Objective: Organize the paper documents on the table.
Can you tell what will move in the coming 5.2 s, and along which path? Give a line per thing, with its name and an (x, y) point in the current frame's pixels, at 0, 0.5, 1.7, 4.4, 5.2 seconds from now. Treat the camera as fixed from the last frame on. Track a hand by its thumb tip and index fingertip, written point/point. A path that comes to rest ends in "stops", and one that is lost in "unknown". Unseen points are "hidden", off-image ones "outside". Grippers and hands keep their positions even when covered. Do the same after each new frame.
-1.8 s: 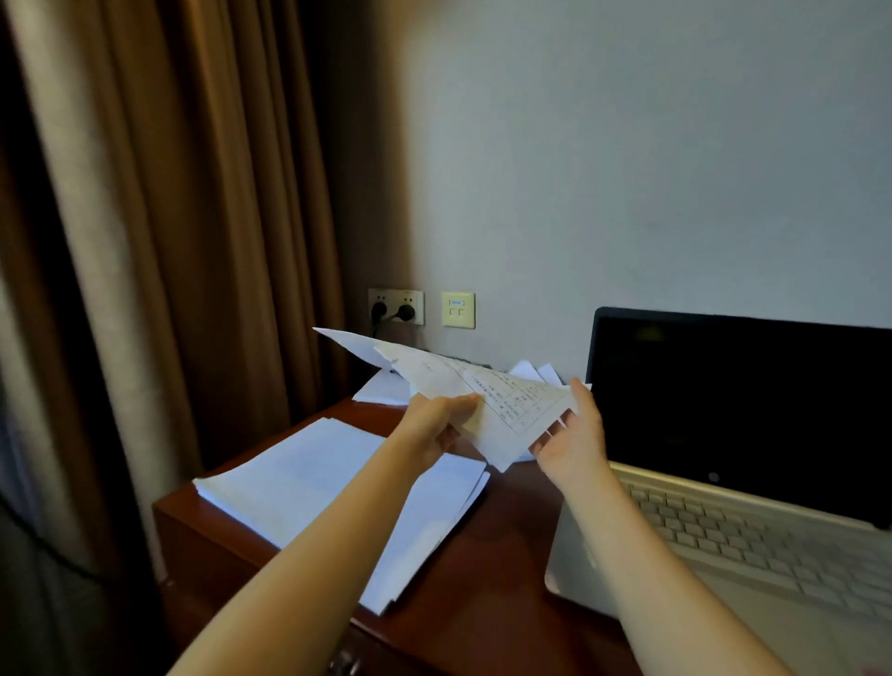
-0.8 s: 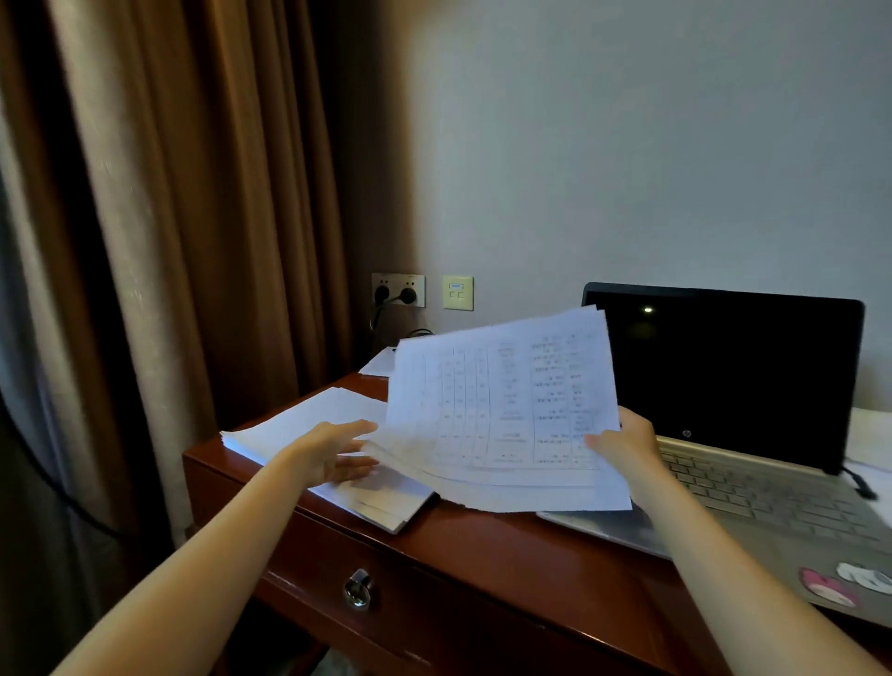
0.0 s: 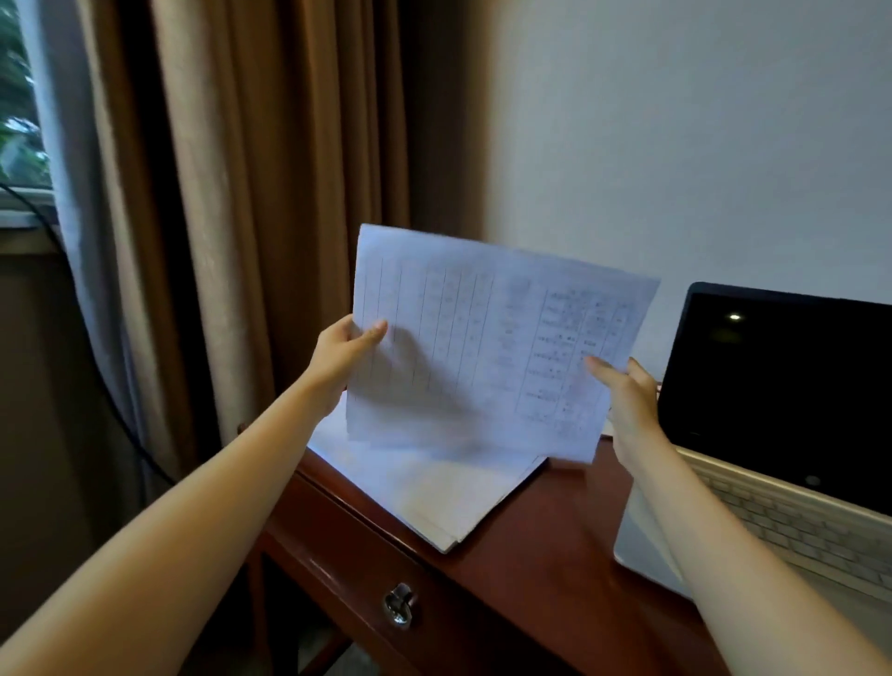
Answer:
sheets with printed tables: (491, 348) (480, 366) (517, 354) (432, 454) (432, 454)
left hand: (384, 319)/(374, 339) (379, 353)/(375, 350) (379, 350)/(364, 357) (473, 355)/(470, 361) (480, 359)/(479, 355)
right hand: (585, 358)/(585, 343) (566, 391)/(569, 375) (587, 393)/(583, 384) (511, 360)/(509, 367) (509, 350)/(514, 343)

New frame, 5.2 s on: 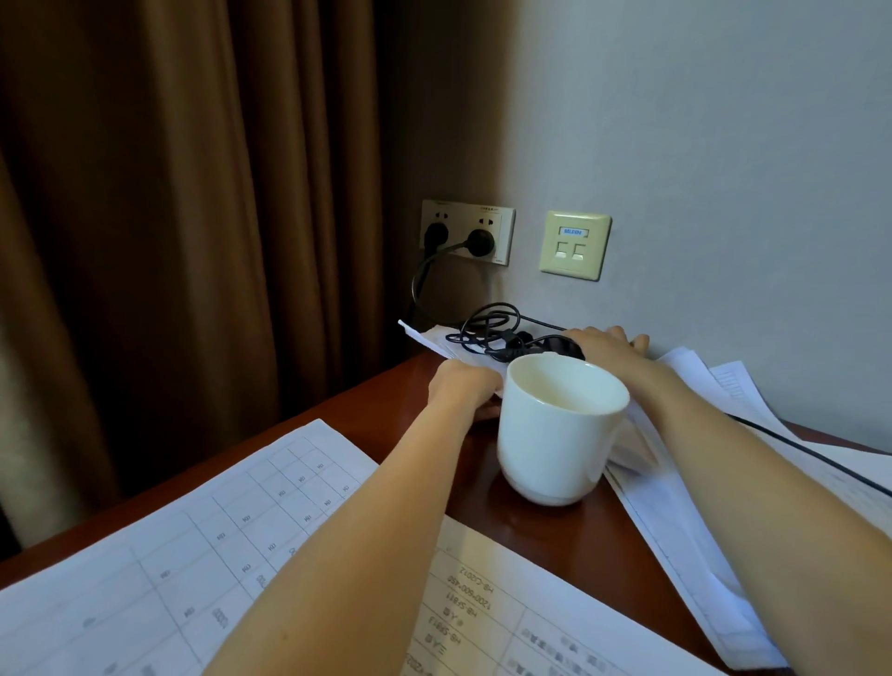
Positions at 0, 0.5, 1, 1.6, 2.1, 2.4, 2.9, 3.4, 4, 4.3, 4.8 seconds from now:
blank-backed white sheets: (467, 351) (468, 331) (475, 285) (463, 210) (480, 209) (544, 360) outside outside outside outside outside
black power adapter: (571, 347) (595, 333) (602, 354) (604, 363) stops
left hand: (501, 383)/(496, 373) (463, 331)/(447, 330) (405, 237)/(379, 239) (415, 191)/(392, 186) (394, 182)/(368, 171) (372, 356)/(348, 331) (124, 664)/(143, 608) outside/(202, 622) (114, 658)/outside unknown
right hand: (550, 363)/(555, 347) (575, 354)/(584, 316) (573, 365)/(589, 338) (623, 302)/(596, 331) (660, 328)/(644, 331) (757, 475)/(714, 450) outside/(891, 667) outside outside unknown

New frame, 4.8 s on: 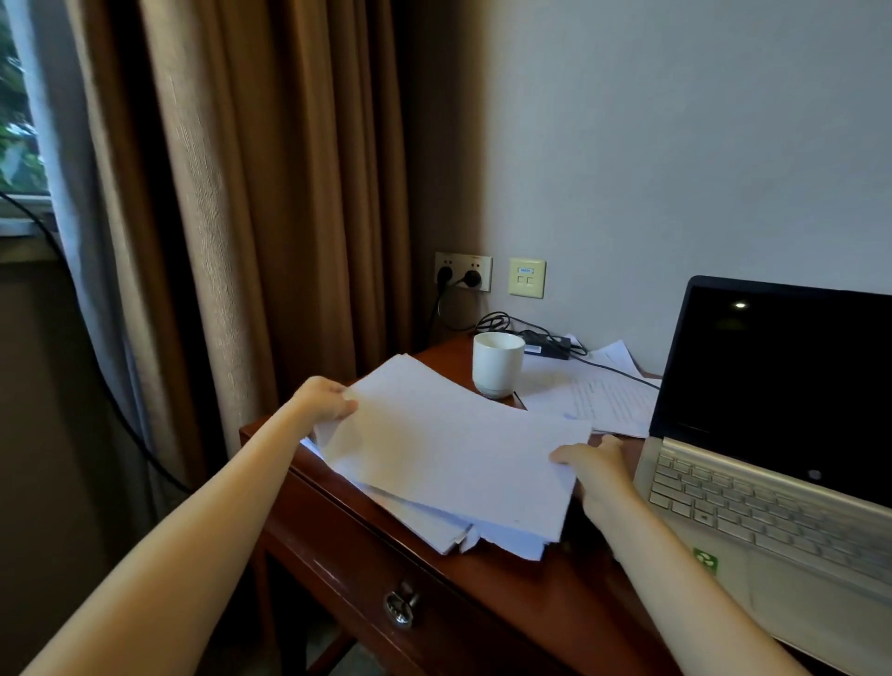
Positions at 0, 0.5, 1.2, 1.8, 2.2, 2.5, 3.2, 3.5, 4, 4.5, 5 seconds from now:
blank-backed white sheets: (443, 449) (423, 449) (407, 425) stops
printed contract pages: (592, 390) (592, 390) (592, 390) (592, 390) (592, 390) (589, 377) (581, 322) (575, 309) (550, 303) (530, 370) (547, 417)
left hand: (352, 402)/(342, 396) (311, 427)/(311, 400) (413, 395)/(426, 384) (564, 393)/(541, 398) (566, 396)/(571, 397) (573, 394)/(571, 394) (559, 369)/(561, 366) (558, 360)/(561, 358) (539, 350)/(547, 347) (484, 345)/(500, 363) (485, 410)/(500, 397)
right hand: (552, 459)/(577, 439) (510, 469)/(508, 447) (501, 476)/(497, 459) (571, 439)/(597, 409) (566, 418)/(595, 402) (591, 395)/(596, 400) (628, 302)/(629, 316) (638, 276)/(641, 294) (610, 264)/(602, 256) (581, 445)/(533, 413) (521, 468)/(521, 443)

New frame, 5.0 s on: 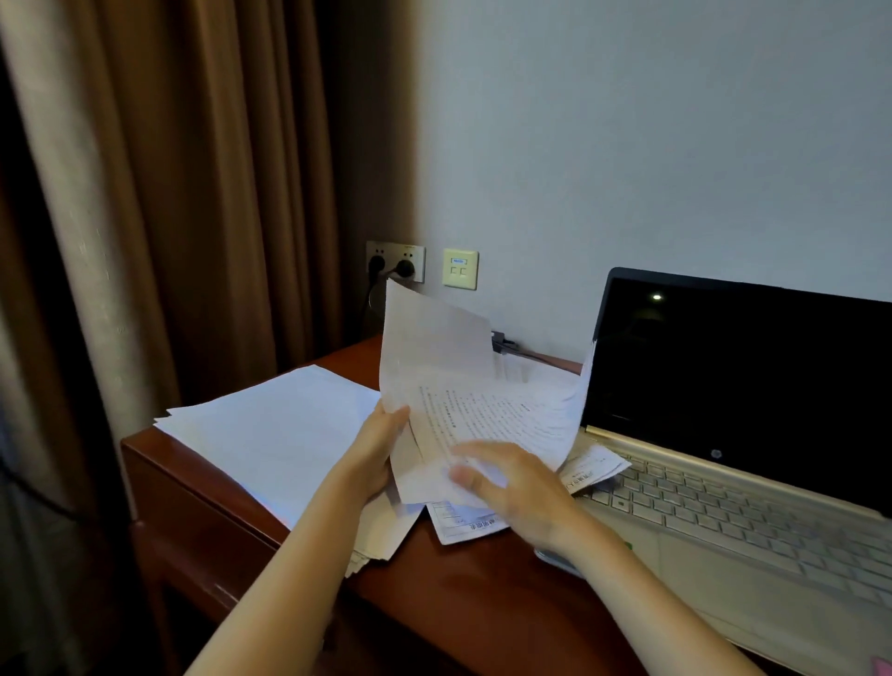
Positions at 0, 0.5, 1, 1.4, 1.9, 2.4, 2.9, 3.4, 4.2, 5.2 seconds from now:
printed contract pages: (474, 411) (479, 428) (523, 412) (523, 432) (510, 443) (494, 318) (407, 329) (423, 328) (412, 327) (345, 453)
left hand: (409, 407)/(425, 392) (416, 415)/(429, 393) (403, 402)/(420, 405) (424, 425)/(439, 419) (447, 435)/(438, 410) (420, 310)/(411, 282) (349, 278)/(334, 253) (370, 306)/(369, 288) (350, 318)/(357, 319) (281, 435)/(220, 366)
right hand: (441, 469)/(445, 440) (550, 458)/(576, 430) (611, 427)/(599, 421) (605, 420)/(605, 432) (585, 426)/(630, 401) (569, 378)/(568, 357) (500, 337)/(502, 334) (480, 344)/(484, 329) (473, 360)/(489, 341) (442, 448)/(458, 429)

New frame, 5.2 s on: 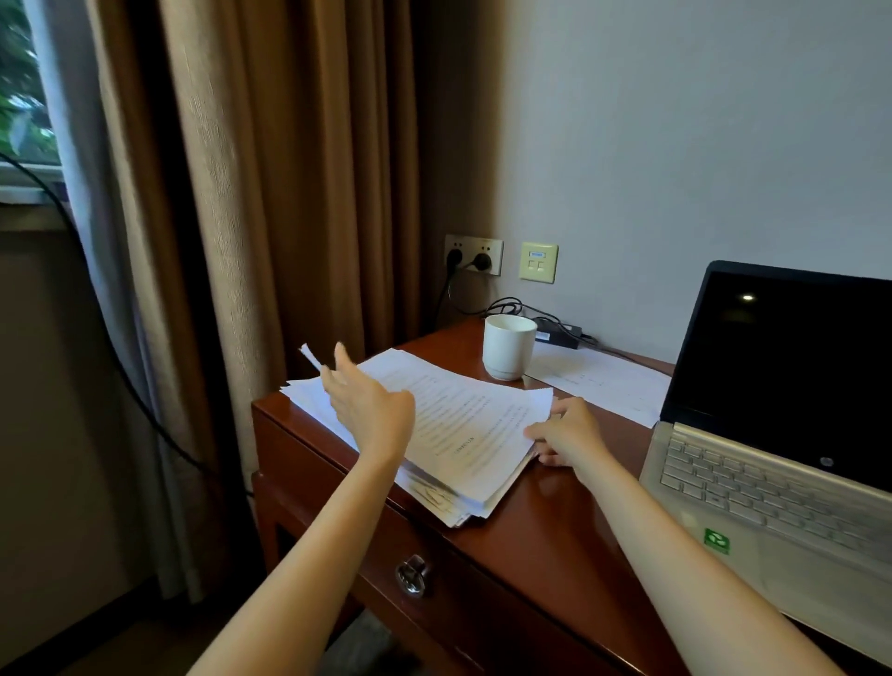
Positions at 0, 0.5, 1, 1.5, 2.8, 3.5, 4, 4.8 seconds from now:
stack of white papers: (432, 495) (432, 495) (432, 495) (432, 495) (432, 495) (432, 495) (432, 495) (422, 426)
printed contract pages: (446, 425) (439, 395) (439, 395) (439, 395) (439, 395) (439, 395) hidden hidden
printed ledger form sheet: (599, 381) (599, 381) (599, 381) (590, 359) (508, 268) (440, 386) (433, 419) hidden
left hand: (388, 406)/(339, 343) (520, 377)/(521, 343) (576, 364)/(570, 371) (586, 353)/(578, 360) (527, 254)/(509, 276) (357, 382)/(320, 368) (362, 401)/(341, 366) (375, 405)/(345, 389)
right hand: (528, 432)/(543, 415) (571, 421)/(588, 400) (578, 399)/(602, 375) (625, 363)/(614, 359) (583, 298)/(577, 271) (472, 449)/(462, 422) (513, 424)/(532, 409) (499, 419)/(510, 417)

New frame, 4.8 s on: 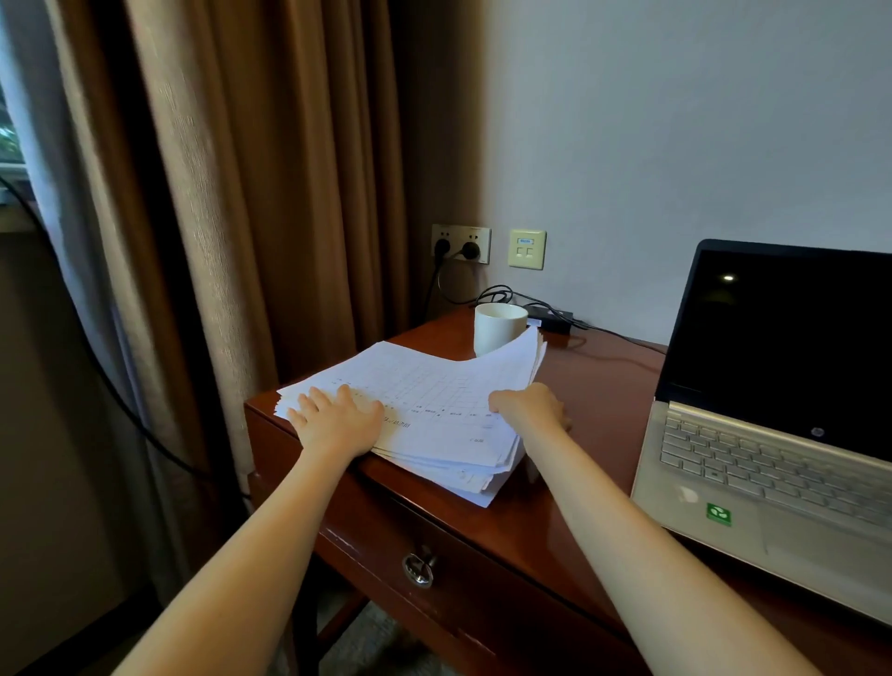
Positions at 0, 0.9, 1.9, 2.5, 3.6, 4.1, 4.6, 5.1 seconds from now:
stack of white papers: (425, 415) (472, 391) (507, 345) (506, 298) (530, 307) (524, 308) (555, 270) (510, 334)
left hand: (372, 399)/(339, 384) (394, 391)/(344, 365) (411, 337)/(389, 325) (453, 260)/(431, 266) (497, 216)/(478, 212) (480, 284)/(466, 284) (473, 304)/(466, 297) (418, 309)/(411, 296)
right hand: (498, 407)/(508, 404) (539, 409)/(550, 397) (595, 321)/(611, 327) (591, 353)/(591, 338) (568, 262)/(575, 245) (580, 274)/(584, 270) (597, 290)/(580, 289) (609, 319)/(610, 303)

